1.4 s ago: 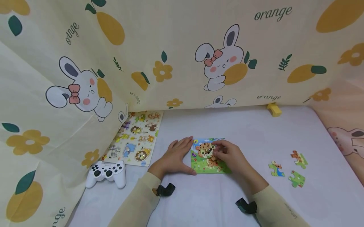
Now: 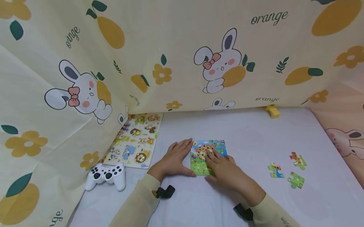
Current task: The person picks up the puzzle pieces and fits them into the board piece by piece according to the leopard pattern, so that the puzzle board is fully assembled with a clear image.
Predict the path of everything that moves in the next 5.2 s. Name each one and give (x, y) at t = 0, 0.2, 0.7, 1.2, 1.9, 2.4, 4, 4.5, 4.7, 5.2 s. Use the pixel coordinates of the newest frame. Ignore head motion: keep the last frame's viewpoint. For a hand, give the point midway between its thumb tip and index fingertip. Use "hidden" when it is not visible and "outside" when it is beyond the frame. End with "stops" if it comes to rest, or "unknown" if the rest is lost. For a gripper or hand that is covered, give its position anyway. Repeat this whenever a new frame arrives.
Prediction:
orange and green puzzle piece: (298, 161) (298, 161) (298, 161) (298, 161) (298, 161) (298, 161) hidden hidden hidden (279, 157)
right hand: (209, 167) (208, 168) (208, 167) (209, 162) (274, 145) (310, 141) unknown

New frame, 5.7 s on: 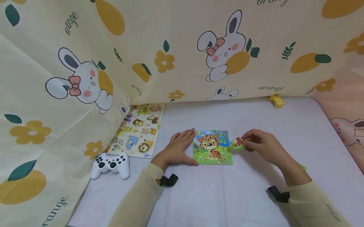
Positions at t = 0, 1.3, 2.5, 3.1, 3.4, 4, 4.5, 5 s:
orange and green puzzle piece: (237, 145) (211, 154) (211, 155) stops
right hand: (245, 142) (211, 168) (214, 169) (215, 171) (216, 170) (237, 158) (282, 151) (280, 161)

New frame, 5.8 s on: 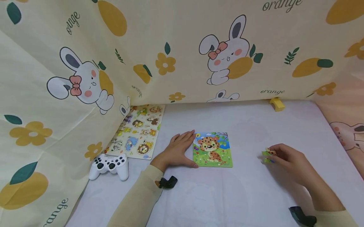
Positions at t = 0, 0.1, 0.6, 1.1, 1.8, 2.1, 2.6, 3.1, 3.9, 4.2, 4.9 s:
blue and green puzzle piece: (268, 156) (264, 154) (241, 148) (225, 144) (224, 145) (223, 146) stops
right hand: (271, 154) (267, 153) (243, 146) (228, 141) (227, 143) (226, 144) (223, 151) (219, 157) (236, 146) (262, 144) (309, 152)

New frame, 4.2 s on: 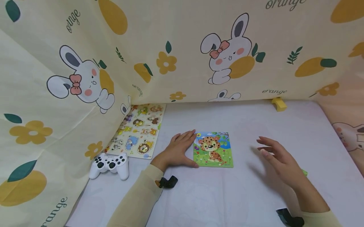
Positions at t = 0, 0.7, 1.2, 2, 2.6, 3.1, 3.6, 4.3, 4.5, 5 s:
green grass puzzle piece: (305, 173) (305, 173) (299, 174) (299, 178) (287, 165) (247, 148) (221, 142) (212, 146) (209, 147) (209, 147)
right hand: (263, 144) (311, 153) (299, 170) (298, 176) (279, 159) (249, 149) (224, 142) (219, 144) (216, 145) (214, 143)

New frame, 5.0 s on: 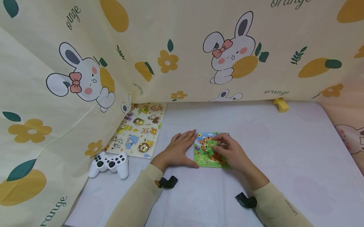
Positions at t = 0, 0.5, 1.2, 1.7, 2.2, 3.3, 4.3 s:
green grass puzzle piece: (210, 148) (209, 150) (205, 153) (203, 155) (202, 156) stops
right hand: (215, 144) (215, 145) (212, 149) (207, 150) (204, 153) (207, 168) (207, 169)

